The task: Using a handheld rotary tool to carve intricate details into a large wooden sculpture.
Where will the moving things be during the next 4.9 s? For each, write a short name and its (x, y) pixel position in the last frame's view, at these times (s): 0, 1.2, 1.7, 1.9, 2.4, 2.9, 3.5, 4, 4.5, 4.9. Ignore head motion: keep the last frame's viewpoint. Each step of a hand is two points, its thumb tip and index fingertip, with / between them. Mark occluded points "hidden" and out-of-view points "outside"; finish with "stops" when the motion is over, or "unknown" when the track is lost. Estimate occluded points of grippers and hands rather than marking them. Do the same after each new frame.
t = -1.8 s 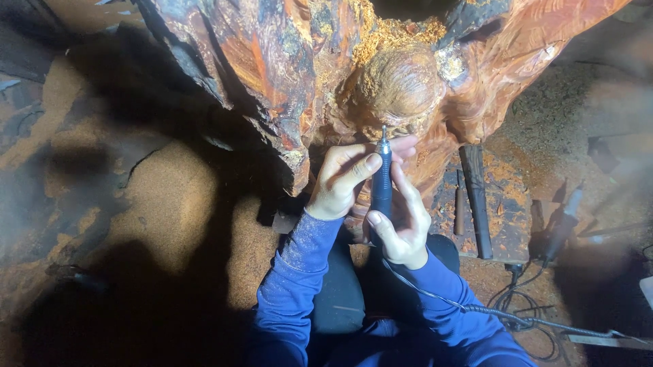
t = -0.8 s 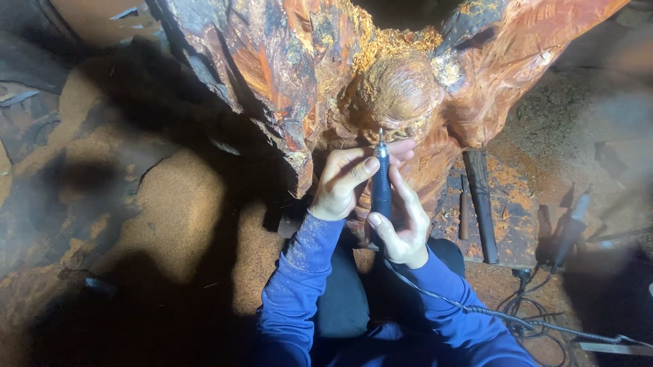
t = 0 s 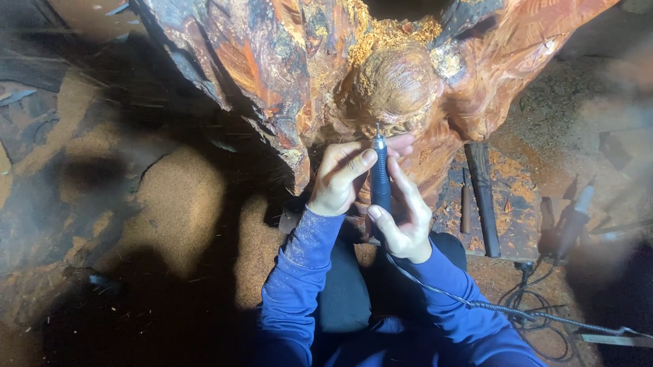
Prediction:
black corded rotary carving tool: (381, 185) (384, 188) (385, 187) (385, 187) (393, 193) (395, 191) (395, 191) (403, 223) (391, 194) (386, 185)
left hand: (374, 152)/(398, 158) (379, 158)/(403, 158) (379, 154)/(402, 157) (381, 155)/(404, 158) (393, 162)/(415, 162) (393, 158)/(413, 162) (393, 158)/(412, 164) (409, 193)/(431, 191) (384, 164)/(404, 165) (384, 153)/(405, 159)
right hand: (373, 209)/(395, 163) (377, 214)/(400, 167) (375, 212)/(400, 166) (375, 211)/(400, 165) (382, 219)/(408, 165) (383, 220)/(406, 165) (385, 218)/(406, 165) (386, 242)/(402, 198) (381, 217)/(398, 166) (375, 210)/(393, 160)

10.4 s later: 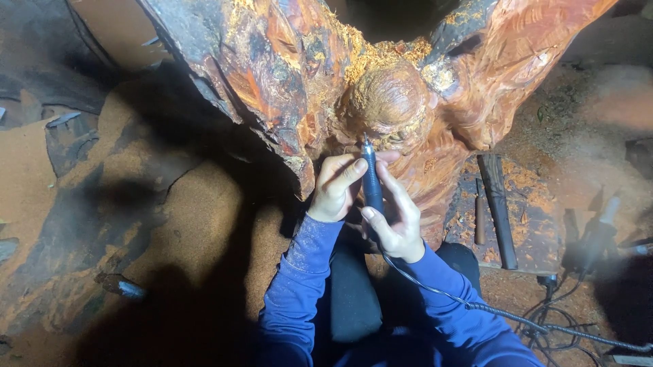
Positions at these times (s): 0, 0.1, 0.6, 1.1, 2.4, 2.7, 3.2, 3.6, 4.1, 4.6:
black corded rotary carving tool: (372, 189) (372, 189) (373, 189) (375, 192) (484, 184) (484, 152) (445, 212) (398, 200) (392, 194) (390, 193)
left hand: (365, 161)/(386, 165) (364, 161)/(385, 166) (366, 162)/(386, 166) (367, 162)/(387, 166) (485, 163)/(490, 166) (461, 135)/(468, 118) (445, 188)/(456, 174) (400, 175)/(417, 172) (394, 168)/(411, 168) (391, 168)/(408, 171)
right hand: (370, 212)/(383, 166) (371, 212)/(383, 167) (368, 210)/(383, 163) (372, 211)/(385, 164) (471, 199)/(470, 169) (480, 165)/(469, 142) (438, 224)/(446, 183) (392, 220)/(410, 179) (383, 216)/(401, 177) (383, 216)/(400, 177)

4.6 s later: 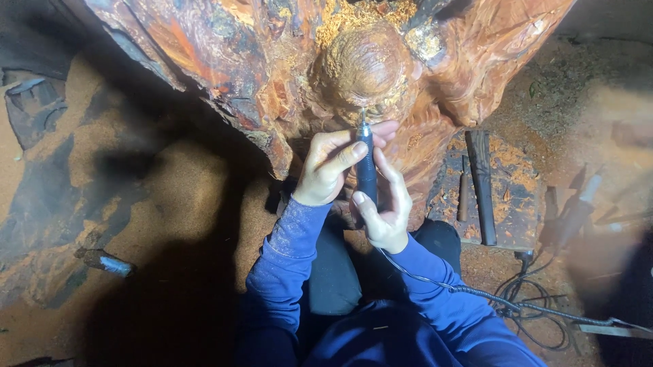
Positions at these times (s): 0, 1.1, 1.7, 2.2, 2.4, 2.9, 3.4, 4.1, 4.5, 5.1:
black corded rotary carving tool: (366, 170) (371, 169) (373, 169) (375, 168) (376, 167) (361, 175) (354, 170) (405, 200) (451, 179) (466, 116)
left hand: (366, 143)/(385, 146) (373, 142)/(392, 141) (376, 143)/(392, 141) (377, 140)/(393, 140) (377, 140)/(394, 139) (360, 147)/(379, 146) (352, 139)/(372, 142) (410, 185)/(425, 172) (455, 159)/(461, 153) (449, 101)/(460, 97)
right hand: (360, 194)/(379, 153) (370, 193)/(389, 152) (369, 193)/(388, 151) (371, 191)/(391, 149) (369, 190)/(389, 147) (353, 201)/(371, 158) (345, 195)/(366, 152) (394, 219)/(412, 183) (436, 192)/(441, 161) (466, 135)/(449, 115)

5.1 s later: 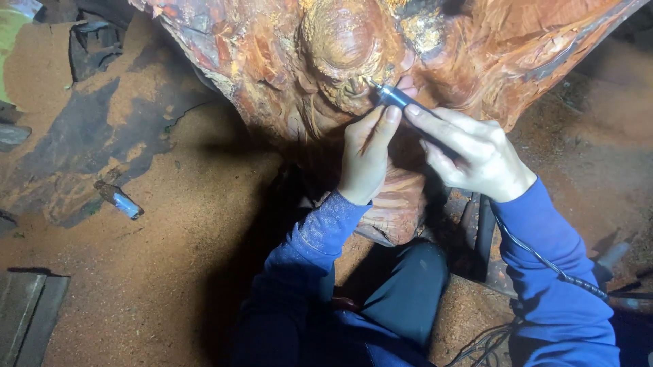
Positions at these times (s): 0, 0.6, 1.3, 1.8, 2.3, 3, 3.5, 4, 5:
black corded rotary carving tool: (420, 117) (420, 112) (424, 102) (426, 99) (430, 99) (428, 99) (430, 100) (427, 99) (433, 101)
left hand: (397, 95)/(416, 96) (399, 95)/(412, 88) (402, 86)/(415, 76) (403, 88)/(416, 74) (403, 92)/(410, 85) (401, 89)/(415, 90) (408, 78)/(425, 81) (406, 75)/(426, 88) (419, 78)/(423, 71)
right hand: (422, 139)/(406, 114) (422, 134)/(405, 109) (434, 124)/(412, 103) (438, 123)/(416, 104) (441, 123)/(421, 101) (434, 119)/(418, 99) (433, 120)/(419, 97) (431, 120)/(416, 97) (434, 121)/(425, 91)

